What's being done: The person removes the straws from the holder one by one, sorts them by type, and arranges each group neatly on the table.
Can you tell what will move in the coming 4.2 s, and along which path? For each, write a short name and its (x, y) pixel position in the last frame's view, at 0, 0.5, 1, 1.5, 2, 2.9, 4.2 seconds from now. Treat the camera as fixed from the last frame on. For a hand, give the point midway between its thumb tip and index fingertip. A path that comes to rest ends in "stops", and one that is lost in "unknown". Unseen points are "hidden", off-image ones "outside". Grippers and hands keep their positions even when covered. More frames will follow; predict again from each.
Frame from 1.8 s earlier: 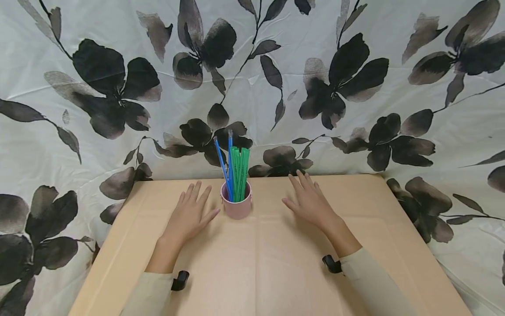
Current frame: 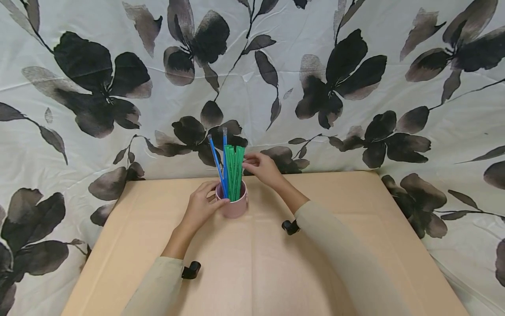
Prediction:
green straw: hidden (237, 178) (238, 176) (241, 170) (254, 148) (268, 177) (255, 216)
right hand: (241, 161) (237, 168) (240, 165) (244, 151) (260, 127) (271, 156) (254, 196)

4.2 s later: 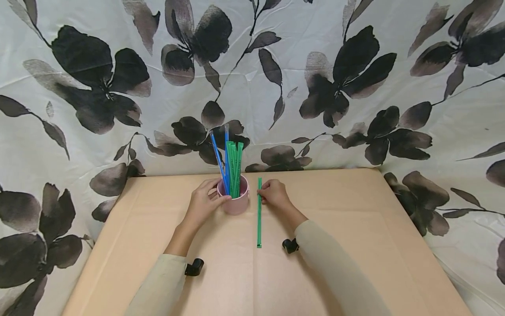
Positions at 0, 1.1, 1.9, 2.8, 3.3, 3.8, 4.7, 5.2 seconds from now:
green straw: hidden hidden hidden (241, 171) (246, 162) (254, 151) (278, 164) (277, 189)
right hand: (258, 192) (259, 194) (246, 168) (238, 160) (242, 151) (253, 134) (279, 144) (275, 168)

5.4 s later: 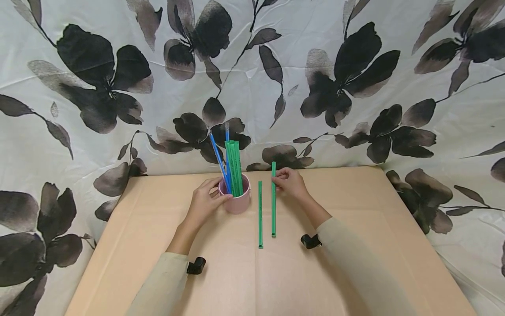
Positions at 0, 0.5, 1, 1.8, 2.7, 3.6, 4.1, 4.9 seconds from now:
green straw: (274, 199) (271, 211) (270, 215) (269, 223) stops
green straw: hidden hidden hidden hidden hidden (237, 176) (242, 170) (267, 148)
right hand: (273, 178) (268, 191) (268, 195) (268, 189) (245, 163) (235, 167) (239, 159) (269, 130)

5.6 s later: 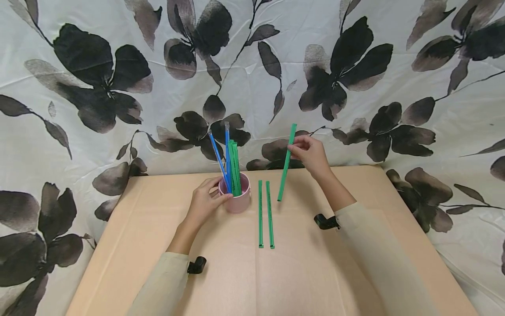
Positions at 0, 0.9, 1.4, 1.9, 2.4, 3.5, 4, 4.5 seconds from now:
green straw: (286, 162) (283, 198) (282, 207) (282, 209) (282, 210) (283, 204) stops
right hand: (288, 144) (280, 180) (278, 189) (278, 191) (277, 191) (247, 157) (236, 157) (236, 157)

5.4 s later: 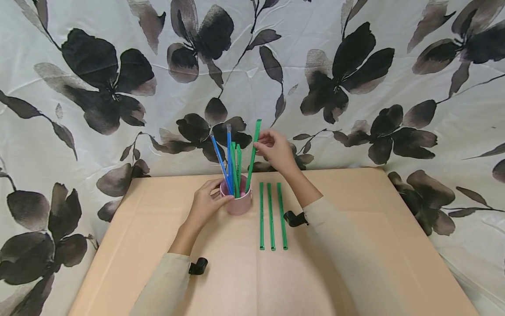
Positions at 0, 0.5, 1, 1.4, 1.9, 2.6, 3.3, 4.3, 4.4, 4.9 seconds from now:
green straw: (253, 156) (272, 140) (291, 154) (297, 174) (295, 203) (293, 213) (294, 207) stops
right hand: (254, 141) (274, 124) (292, 137) (296, 157) (294, 184) (290, 196) (289, 184) (240, 153) stops

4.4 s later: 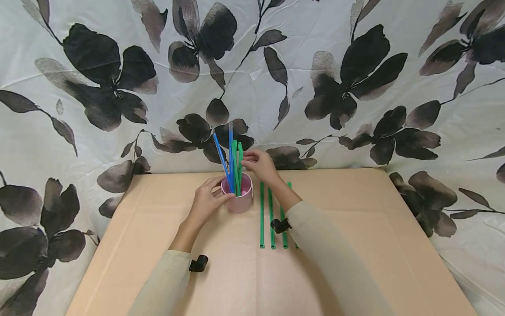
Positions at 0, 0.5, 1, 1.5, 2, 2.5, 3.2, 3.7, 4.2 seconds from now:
green straw: (240, 169) (242, 168) (254, 156) (277, 138) (294, 162) (302, 190) (305, 219) (304, 224) (304, 224)
right hand: (240, 157) (240, 157) (256, 139) (280, 119) (295, 140) (302, 169) (302, 199) (300, 204) (301, 205)

